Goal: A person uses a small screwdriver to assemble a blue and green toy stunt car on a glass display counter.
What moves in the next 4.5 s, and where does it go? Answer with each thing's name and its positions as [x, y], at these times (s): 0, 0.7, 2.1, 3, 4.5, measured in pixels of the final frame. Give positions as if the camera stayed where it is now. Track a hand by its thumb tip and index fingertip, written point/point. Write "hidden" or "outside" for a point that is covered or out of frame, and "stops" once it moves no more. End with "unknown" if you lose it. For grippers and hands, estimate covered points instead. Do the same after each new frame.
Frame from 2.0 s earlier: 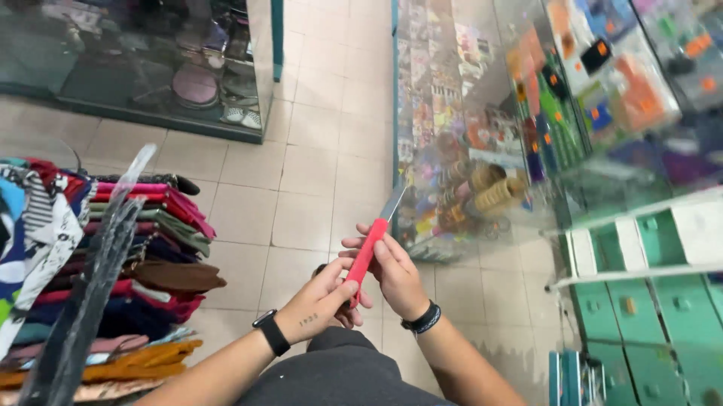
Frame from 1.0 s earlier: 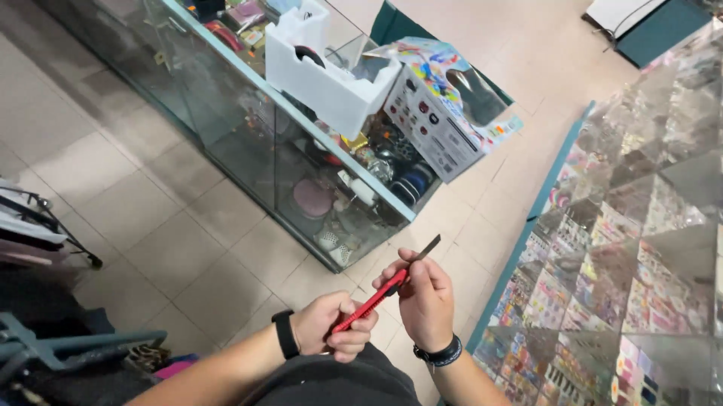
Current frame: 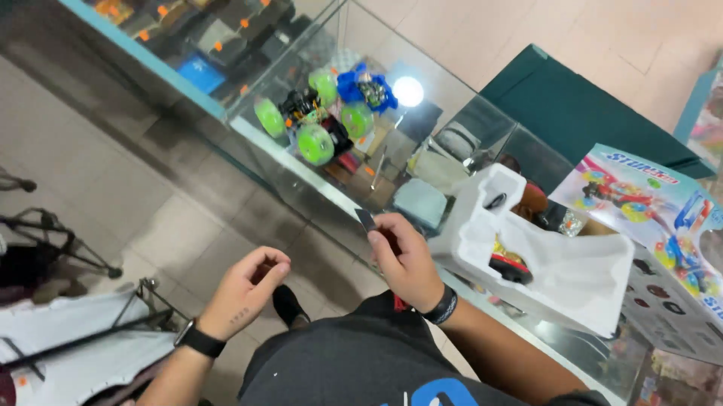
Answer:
red utility knife: [382, 250] [402, 172] [402, 184] [396, 160] [388, 157]
toy stunt car with black chassis and green wheels: [314, 117] [322, 94] [339, 90] [332, 89] [333, 70]
left hand: [285, 263]/[290, 260] [319, 117]/[334, 109] [318, 116]/[334, 117] [313, 116]/[325, 111] [320, 110]/[337, 108]
right hand: [375, 231]/[368, 226] [357, 144]/[351, 131] [360, 155]/[359, 141] [350, 139]/[350, 126] [341, 134]/[341, 121]

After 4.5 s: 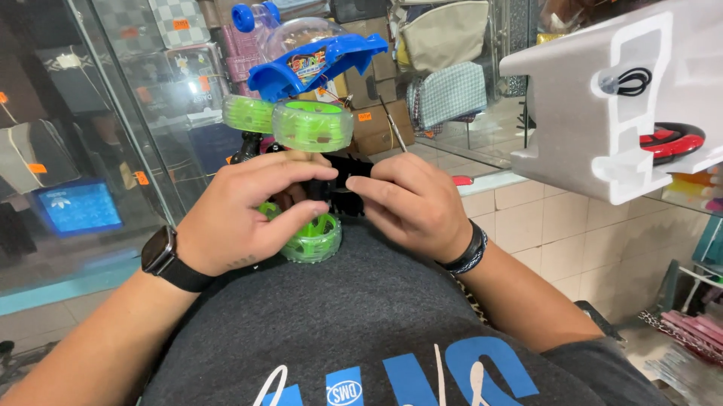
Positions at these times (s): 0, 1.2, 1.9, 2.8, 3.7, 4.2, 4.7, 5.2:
red utility knife: [459, 180] [479, 182] [500, 204] [502, 208] [488, 192] [476, 190] [478, 187] [460, 165]
left hand: [323, 209]/[334, 179] [334, 210]/[335, 175] [334, 208]/[334, 176] [336, 209]/[334, 176] [333, 202]/[329, 170] [325, 194]/[319, 167] [324, 199]/[321, 173] [324, 203]/[321, 181]
right hand: [365, 194]/[352, 183] [382, 191]/[360, 186] [381, 195]/[356, 186] [377, 199]/[358, 186] [373, 187]/[352, 176] [359, 182]/[341, 172] [360, 189]/[344, 177] [363, 183]/[348, 179]

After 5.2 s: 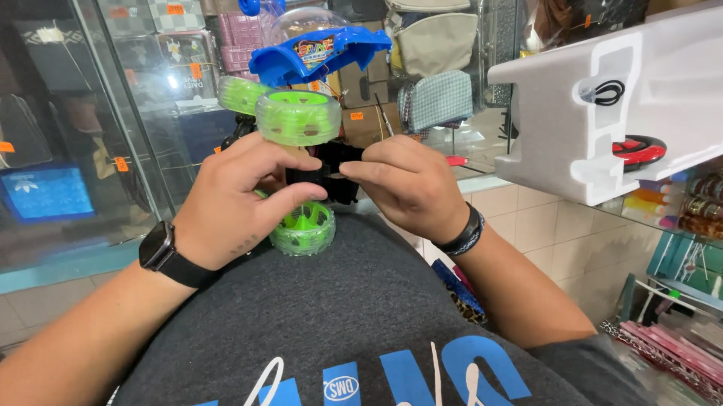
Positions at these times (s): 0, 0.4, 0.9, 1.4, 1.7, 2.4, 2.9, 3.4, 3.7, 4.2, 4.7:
red utility knife: [454, 161] [418, 152] [436, 150] [432, 156] [433, 156] [435, 174] [445, 179] [437, 181] [436, 176] [429, 171] [316, 174]
toy stunt car with black chassis and green wheels: [294, 162] [295, 165] [290, 163] [291, 162] [291, 159] [288, 157] [286, 161] [281, 162] stops
left hand: [319, 193]/[317, 172] [323, 214]/[313, 175] [320, 211]/[310, 177] [322, 204]/[311, 169] [325, 197]/[316, 161] [312, 192]/[313, 158] [313, 196]/[313, 158] [308, 196]/[310, 159] [307, 197]/[309, 157] [305, 197]/[307, 156] [305, 191]/[309, 158]
right hand: [359, 175]/[345, 170] [343, 183]/[331, 178] [343, 192]/[332, 181] [337, 183]/[331, 176] [335, 176]/[327, 169] [331, 175]/[317, 166] [323, 177]/[319, 172] [319, 180]/[316, 173] [316, 184]/[314, 174] [312, 184]/[313, 173] [317, 176]/[313, 168]

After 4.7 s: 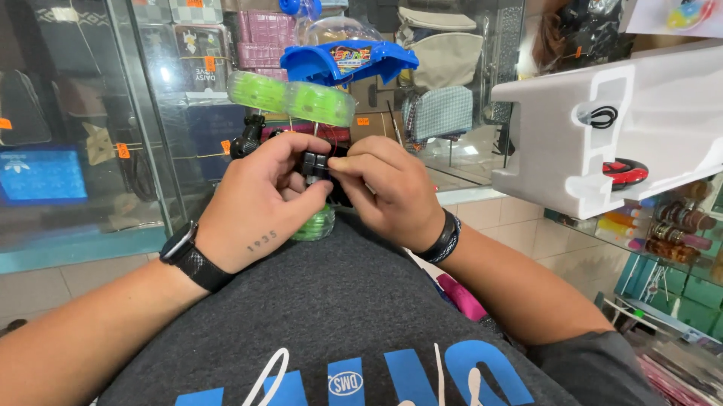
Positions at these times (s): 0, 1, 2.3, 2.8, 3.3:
red utility knife: [337, 170] [343, 173] [458, 189] [453, 168] [457, 183]
right hand: [337, 172]/[334, 165] [344, 175]/[343, 169] [351, 175]/[340, 167] [343, 177]/[338, 172] [342, 177]/[344, 177]

